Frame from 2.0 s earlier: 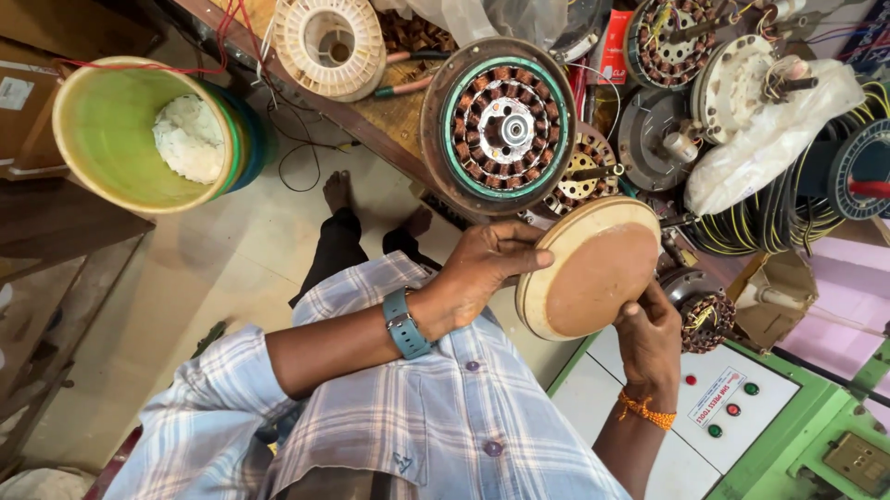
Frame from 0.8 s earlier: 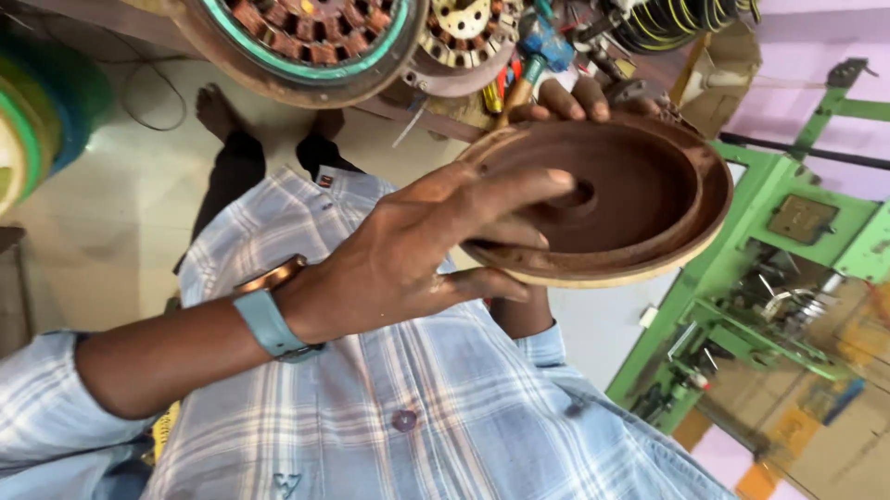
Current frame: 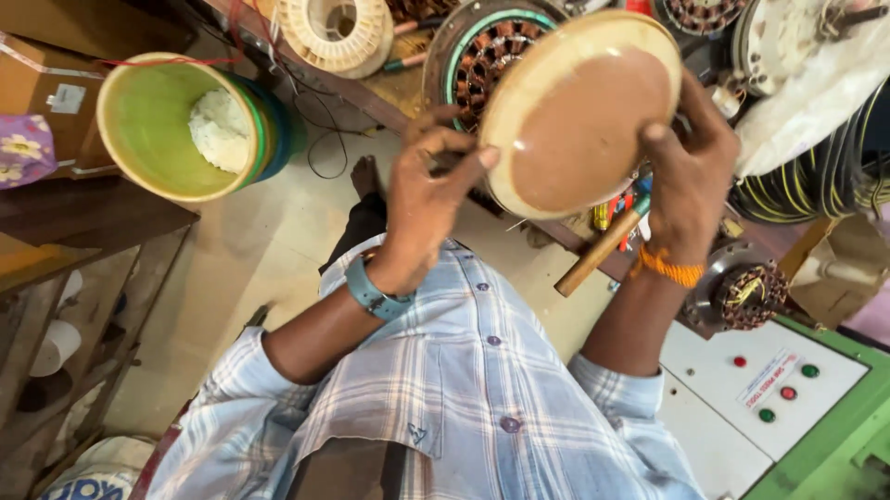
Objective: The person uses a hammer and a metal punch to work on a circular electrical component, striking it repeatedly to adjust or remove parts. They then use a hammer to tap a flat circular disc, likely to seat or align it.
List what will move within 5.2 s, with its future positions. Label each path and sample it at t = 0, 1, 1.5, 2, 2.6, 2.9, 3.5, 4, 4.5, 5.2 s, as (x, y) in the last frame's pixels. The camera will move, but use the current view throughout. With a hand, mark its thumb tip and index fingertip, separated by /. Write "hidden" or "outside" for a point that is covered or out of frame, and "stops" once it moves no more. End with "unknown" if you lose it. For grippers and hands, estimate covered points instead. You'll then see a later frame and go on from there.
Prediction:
round brown and cream fan motor cover: (580, 115) (517, 84) (521, 80) (483, 92) (487, 87) (481, 77) (504, 81) (516, 75) (514, 71) (513, 68)
blue-headed hammer with wooden handle: (615, 235) (615, 235) (615, 235) (615, 235) (615, 235) (615, 235) (632, 236) (721, 233) (604, 138) (592, 133)
left hand: (493, 153)/(482, 154) (445, 121)/(443, 121) (449, 110)/(444, 107) (410, 91)/(414, 88) (406, 88)/(404, 89) (403, 85)/(393, 75) (429, 81)/(423, 78) (443, 81)/(440, 76) (448, 73)/(446, 73) (445, 70)/(414, 47)
right hand: (642, 126)/(666, 73) (567, 67)/(561, 16) (589, 59)/(594, 19) (496, 1)/outside outside outside (632, 192)/(687, 192) (703, 207)/(845, 187) (584, 134)/(671, 41) (576, 130)/(680, 45)

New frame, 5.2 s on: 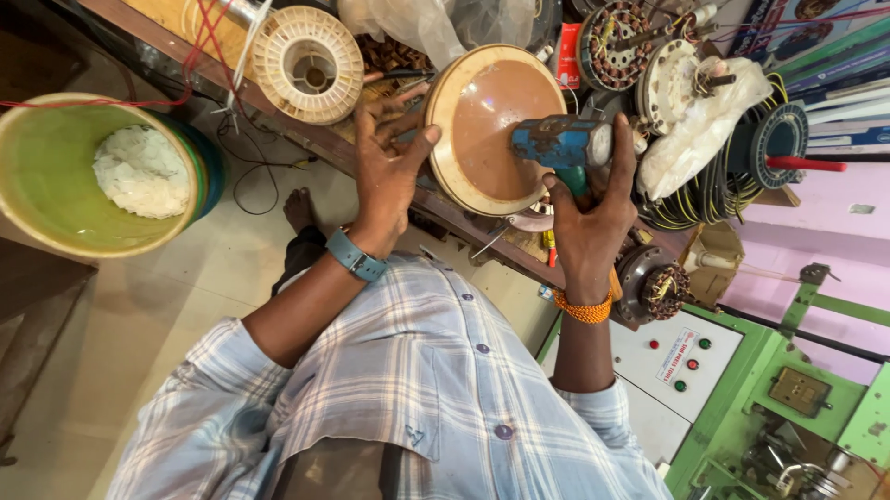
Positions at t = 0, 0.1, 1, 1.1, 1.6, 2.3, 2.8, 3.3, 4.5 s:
round brown and cream fan motor cover: (496, 129) (497, 130) (496, 133) (499, 136) (510, 134) (513, 135) (492, 143) (457, 133) (440, 135)
blue-headed hammer with wooden handle: (577, 187) (613, 187) (579, 186) (597, 184) (600, 194) (707, 182) (580, 272) (542, 252) (529, 239)
left hand: (437, 131)/(402, 108) (439, 134)/(395, 90) (442, 140)/(397, 78) (443, 141)/(399, 77) (451, 140)/(405, 69) (455, 144)/(404, 68) (424, 149)/(416, 104) (415, 93)/(407, 69) (442, 38)/(425, 34)
right hand: (552, 180)/(639, 123) (606, 183)/(731, 147) (607, 169)/(699, 124) (585, 180)/(661, 124) (583, 185)/(657, 136) (649, 168)/(762, 163) (603, 246)/(635, 232) (558, 222)/(584, 222) (555, 211)/(570, 204)

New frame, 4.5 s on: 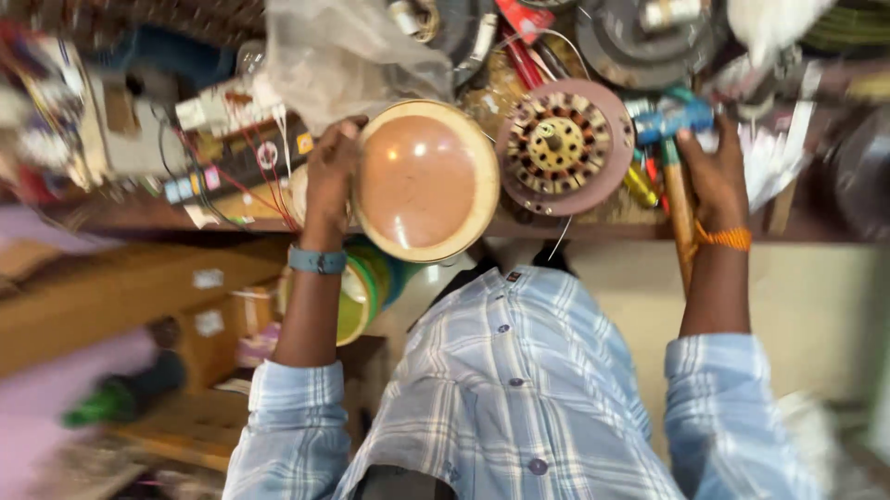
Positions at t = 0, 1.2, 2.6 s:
round brown and cream fan motor cover: (424, 181) (441, 170) (443, 175)
blue-headed hammer with wooden handle: (676, 181) (599, 151) (629, 163)
left hand: (353, 127)/(364, 120) (431, 211)/(401, 174) (378, 208)/(395, 182)
right hand: (679, 133)/(709, 106) (517, 175)/(534, 75) (506, 109)/(518, 73)

